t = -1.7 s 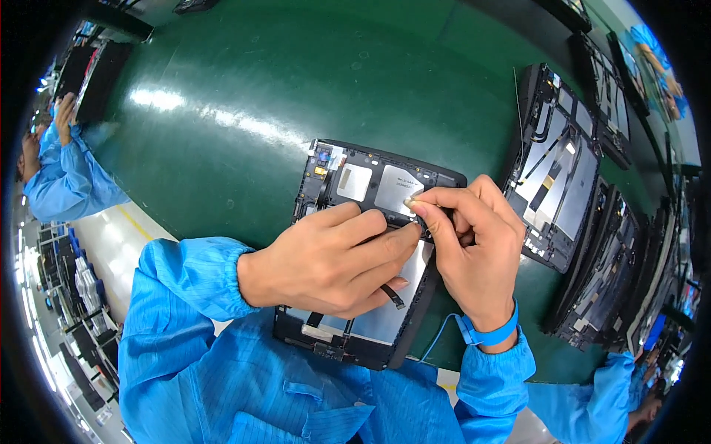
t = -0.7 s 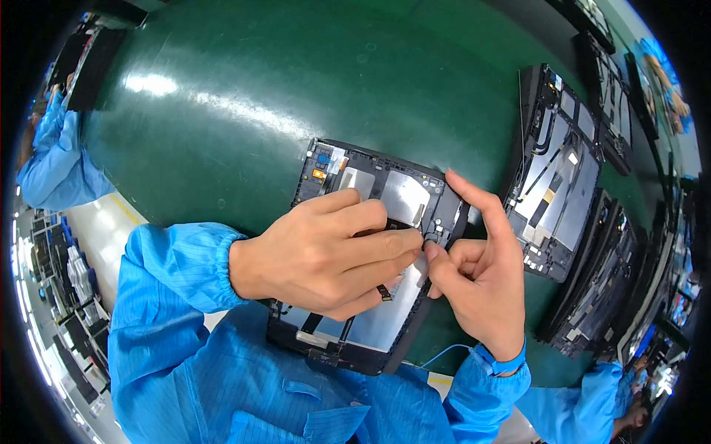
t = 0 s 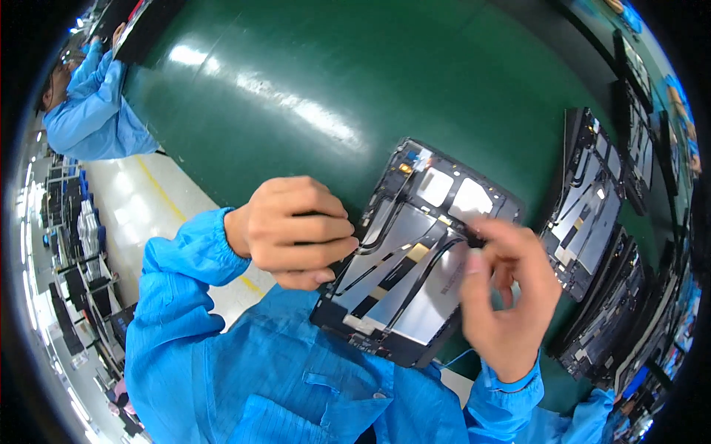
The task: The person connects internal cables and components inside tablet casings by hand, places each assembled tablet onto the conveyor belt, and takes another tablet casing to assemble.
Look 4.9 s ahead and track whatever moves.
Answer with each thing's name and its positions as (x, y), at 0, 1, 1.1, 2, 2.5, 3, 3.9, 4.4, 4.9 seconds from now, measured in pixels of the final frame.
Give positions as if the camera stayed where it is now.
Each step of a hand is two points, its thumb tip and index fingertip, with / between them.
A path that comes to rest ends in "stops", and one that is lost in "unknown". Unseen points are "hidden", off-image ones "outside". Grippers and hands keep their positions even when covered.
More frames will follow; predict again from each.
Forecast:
open black tablet casing: (413, 253) (423, 273) (428, 275) (446, 281) (450, 282) (454, 280) (456, 278) (456, 280) (457, 284)
left hand: (328, 272)/(351, 233) (339, 313)/(356, 282) (344, 312)/(358, 280) (363, 306)/(371, 273) (372, 300)/(385, 260) (370, 298)/(387, 258) (377, 286)/(388, 260) (380, 282)/(396, 251) (388, 283)/(400, 244)
right hand: (475, 258)/(476, 215) (404, 271)/(398, 258) (403, 264)/(398, 254) (421, 261)/(419, 250) (425, 258)/(423, 247) (429, 256)/(427, 249) (430, 249)/(424, 242) (429, 236)/(428, 235) (445, 221)/(450, 198)

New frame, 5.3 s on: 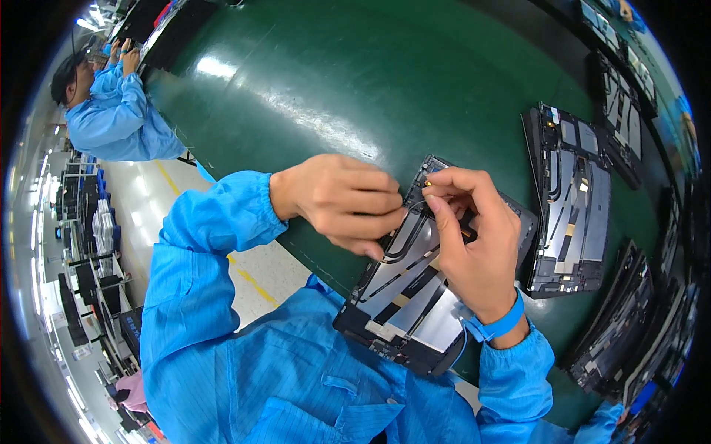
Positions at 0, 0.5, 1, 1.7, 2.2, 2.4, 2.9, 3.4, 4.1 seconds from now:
open black tablet casing: (428, 266) (429, 269) (446, 268) (370, 140) outside outside outside hidden hidden
open black tablet casing: (569, 203) (569, 203) (569, 203) (569, 203) (541, 195) (533, 228) (475, 296) (469, 293) (467, 292)
left hand: (383, 253)/(396, 213) (382, 252)/(406, 209) (382, 301)/(381, 224) (325, 134)/(313, 98) outside (466, 92)/(464, 64) (464, 222)/(498, 201) (449, 238)/(502, 208) (445, 241)/(505, 206)
right hand: (436, 203)/(433, 179) (438, 204)/(432, 182) (463, 317)/(504, 284) (445, 273)/(462, 217) (546, 270)/(597, 244) (505, 297)/(573, 268) (531, 262)/(543, 229) (517, 242)/(526, 232) (506, 232)/(521, 230)

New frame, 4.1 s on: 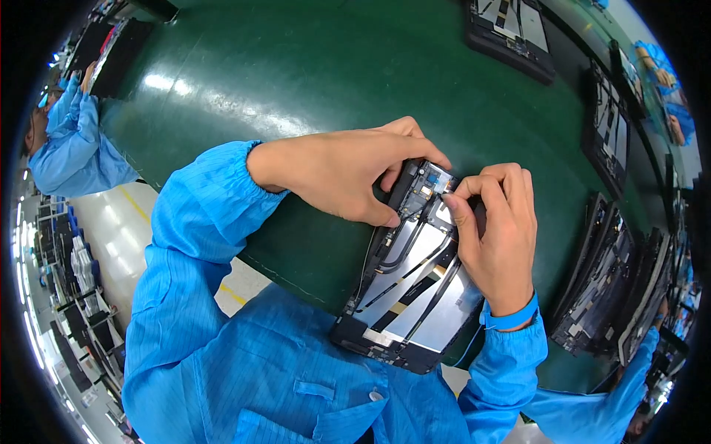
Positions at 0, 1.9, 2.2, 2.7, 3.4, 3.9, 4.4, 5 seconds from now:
open black tablet casing: (413, 270) (411, 267) (413, 268) (412, 266) (421, 262) (432, 272) stops
left hand: (383, 218)/(446, 170) (379, 222)/(444, 161) (378, 222)/(443, 160) (380, 224)/(429, 158) (392, 266)/(399, 224) (406, 285)/(431, 253) (434, 300)/(454, 281) (429, 295)/(467, 260)
right hand: (451, 199)/(467, 193) (448, 222)/(460, 218) (448, 224)/(461, 221) (446, 251)/(458, 246) (454, 262)/(461, 256) (480, 272)/(490, 277) (481, 266)/(491, 272) (481, 264)/(490, 268)

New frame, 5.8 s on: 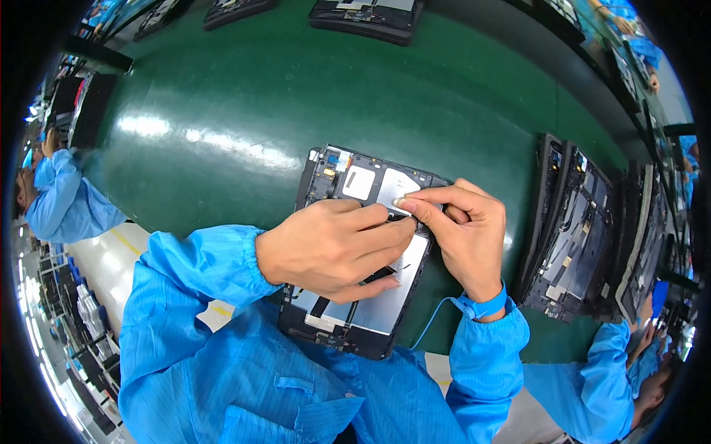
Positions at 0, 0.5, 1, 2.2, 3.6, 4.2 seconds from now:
left hand: (383, 275)/(406, 236) (383, 283)/(401, 243) (385, 294)/(401, 244) (324, 238)/(322, 231) (294, 312)/(309, 283) (296, 314)/(307, 287)
right hand: (409, 203)/(413, 195) (424, 237)/(429, 174) (423, 238)/(432, 171) (360, 225)/(330, 189) (375, 218)/(357, 223) (374, 220)/(361, 223)

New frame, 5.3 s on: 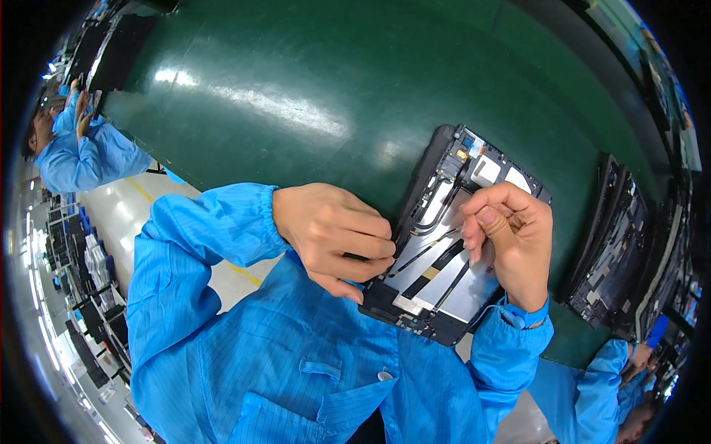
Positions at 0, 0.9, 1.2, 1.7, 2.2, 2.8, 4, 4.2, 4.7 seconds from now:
open black tablet casing: (450, 236) (462, 240) (465, 240) (458, 243) (458, 236) (450, 230) outside outside outside
left hand: (360, 298)/(379, 260) (385, 262)/(399, 227) (385, 262)/(399, 225) (387, 254)/(400, 220) (410, 230)/(419, 193) (407, 221)/(434, 177) outside outside outside/(159, 1)
right hand: (476, 203)/(459, 205) (464, 191)/(449, 182) (463, 192)/(448, 181) (458, 166)/(446, 158) (454, 165)/(459, 147) (463, 169)/(464, 142) (467, 25)/outside (449, 11)/outside outside

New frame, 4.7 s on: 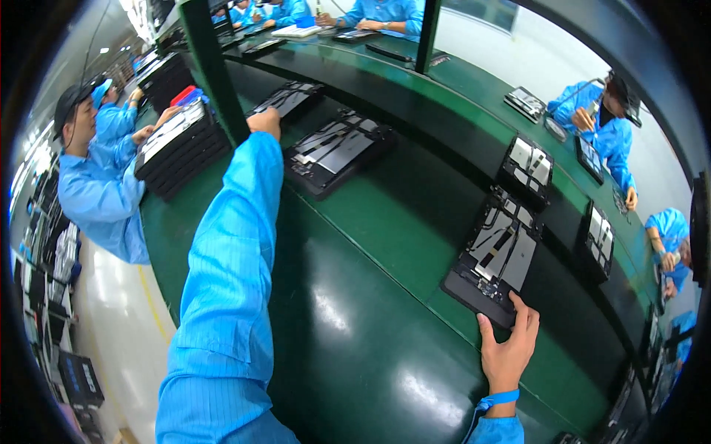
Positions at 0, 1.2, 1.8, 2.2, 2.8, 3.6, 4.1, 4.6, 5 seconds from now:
open black tablet casing: (497, 255) (514, 253) (528, 275) (546, 320) (546, 320) (546, 320) (546, 320) (546, 320) hidden
open black tablet casing: (288, 102) (306, 99) (322, 94) (406, 372) outside outside outside outside outside
open black tablet casing: (338, 151) (332, 131) (341, 124) outside outside outside outside stops
left hand: (264, 109)/(260, 114) (296, 116)/(302, 119) (309, 93)/(316, 93) (337, 384)/(348, 364) outside outside outside outside outside
right hand: (480, 317)/(512, 293) (458, 285)/(488, 270) (469, 292)/(496, 272) (518, 429)/(515, 396) outside outside outside outside outside

